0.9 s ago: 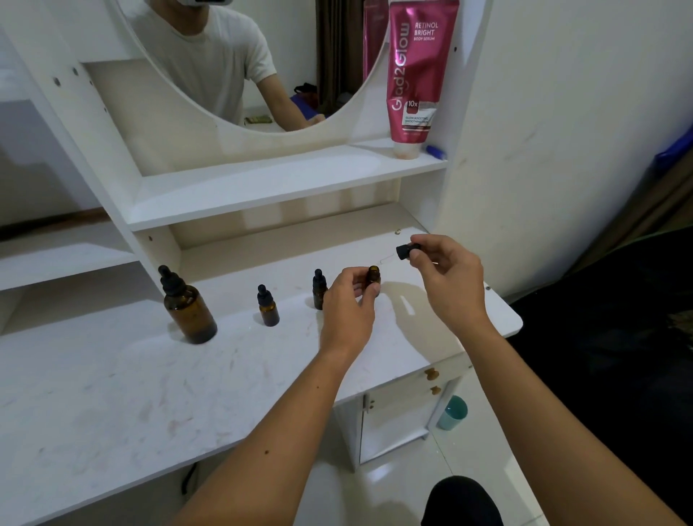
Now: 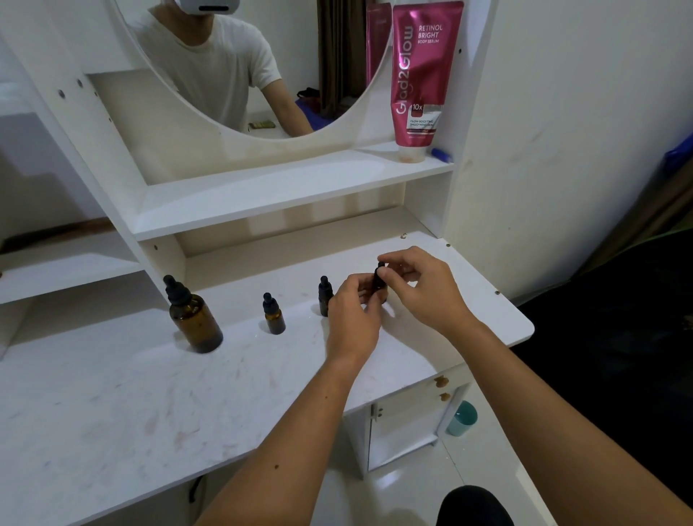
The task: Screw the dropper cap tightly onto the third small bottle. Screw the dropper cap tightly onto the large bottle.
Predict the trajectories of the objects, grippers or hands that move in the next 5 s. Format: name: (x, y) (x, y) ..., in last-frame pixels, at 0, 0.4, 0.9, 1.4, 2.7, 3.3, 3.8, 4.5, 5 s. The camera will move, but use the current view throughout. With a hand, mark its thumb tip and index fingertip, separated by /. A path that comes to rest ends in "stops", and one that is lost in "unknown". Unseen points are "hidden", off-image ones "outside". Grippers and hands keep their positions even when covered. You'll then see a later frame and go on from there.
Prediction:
left hand: (380, 289)/(376, 277) (380, 288)/(376, 277) (379, 289)/(377, 277) (379, 290)/(378, 278) (385, 291)/(374, 275) (308, 367)/(302, 347) (196, 348)/(166, 330) (209, 338)/(188, 317) (211, 339)/(187, 318)
right hand: (385, 273)/(381, 261) (386, 274)/(381, 265) (386, 278)/(389, 270) (385, 280)/(388, 272) (384, 281)/(389, 265) (305, 313)/(314, 291) (184, 298)/(193, 274) (170, 300)/(182, 287) (176, 295)/(178, 282)

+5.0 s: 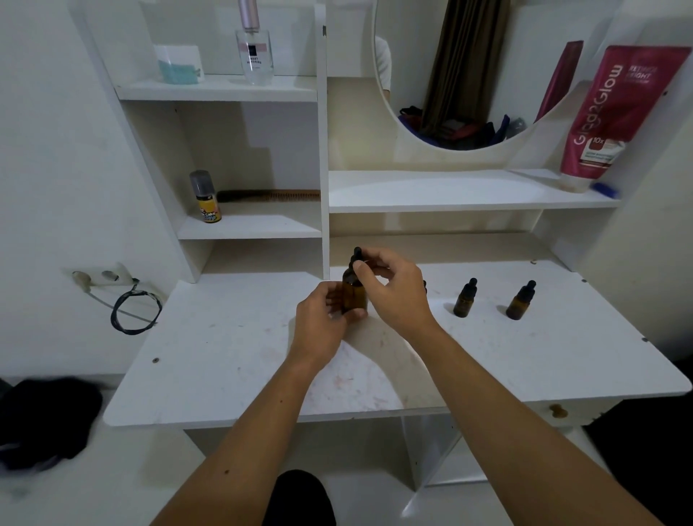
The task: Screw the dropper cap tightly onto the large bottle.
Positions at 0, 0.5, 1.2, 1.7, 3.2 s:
left hand: (365, 308)/(347, 286) (362, 307)/(348, 286) (363, 307)/(347, 285) (364, 307)/(345, 285) (342, 340)/(323, 304)
right hand: (358, 263)/(358, 253) (349, 265)/(356, 255) (359, 263)/(357, 250) (359, 265)/(357, 255) (349, 343)/(371, 302)

